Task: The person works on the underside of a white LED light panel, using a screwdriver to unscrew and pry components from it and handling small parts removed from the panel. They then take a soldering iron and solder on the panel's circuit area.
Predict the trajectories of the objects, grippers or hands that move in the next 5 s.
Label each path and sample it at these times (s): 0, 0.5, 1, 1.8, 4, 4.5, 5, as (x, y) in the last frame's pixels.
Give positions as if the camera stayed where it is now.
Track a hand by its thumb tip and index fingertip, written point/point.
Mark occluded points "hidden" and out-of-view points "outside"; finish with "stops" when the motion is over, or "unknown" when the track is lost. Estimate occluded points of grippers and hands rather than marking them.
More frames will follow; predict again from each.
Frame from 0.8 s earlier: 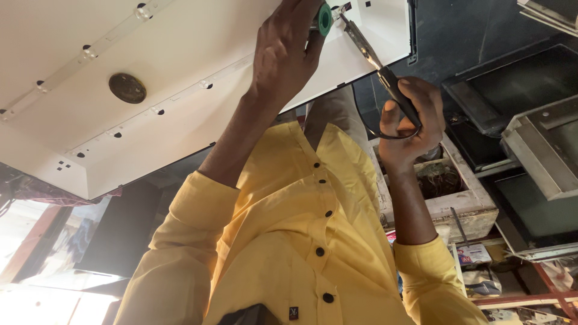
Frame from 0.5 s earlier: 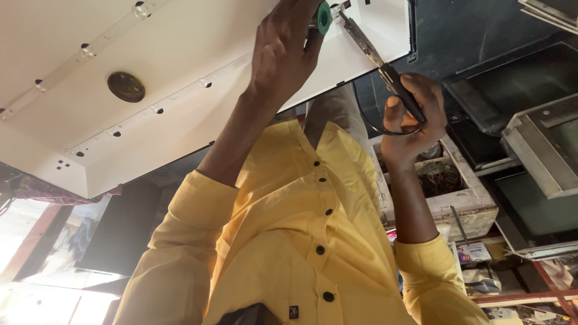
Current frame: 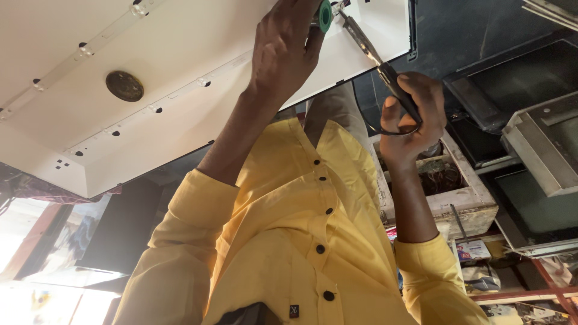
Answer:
soldering iron with black handle: (381, 67) (382, 71) (382, 70) (381, 68) (416, 103) (428, 108) (503, 127)
green solder spool: (322, 16) (318, 12) (318, 12) (318, 11) outside outside outside
left hand: (318, 24)/outside (319, 17)/outside (320, 17)/outside (319, 16)/(315, 0) (331, 4)/outside (354, 1)/outside outside
right hand: (389, 95)/(400, 78) (388, 97)/(400, 79) (389, 97)/(401, 79) (387, 92)/(398, 76) (418, 129)/(429, 115) (429, 138)/(439, 122) (507, 159)/(512, 145)

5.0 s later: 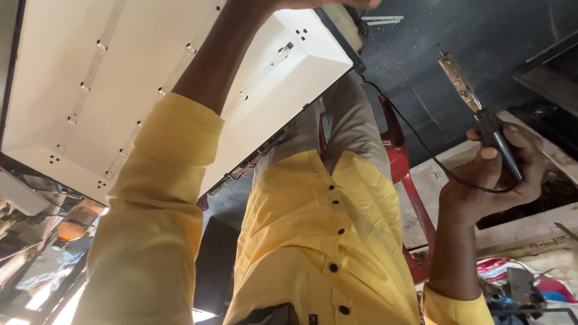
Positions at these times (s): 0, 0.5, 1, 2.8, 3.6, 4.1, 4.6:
soldering iron with black handle: (480, 113) (491, 102) (498, 96) (489, 88) (441, 93) (433, 68) hidden
green solder spool: (279, 32) (281, 27) (284, 21) hidden (263, 41) stops
left hand: (363, 6)/(349, 16) (346, 41)/(333, 42) (313, 12)/(300, 19) (280, 2)/(276, 20) (281, 14)/(263, 12) (279, 9)/(262, 10) (275, 14)/(260, 13)
right hand: (489, 147)/(505, 130) (503, 135)/(522, 119) (514, 127)/(529, 117) (506, 130)/(526, 113) (458, 125)/(477, 106) (436, 123)/(453, 81) (324, 21)/outside

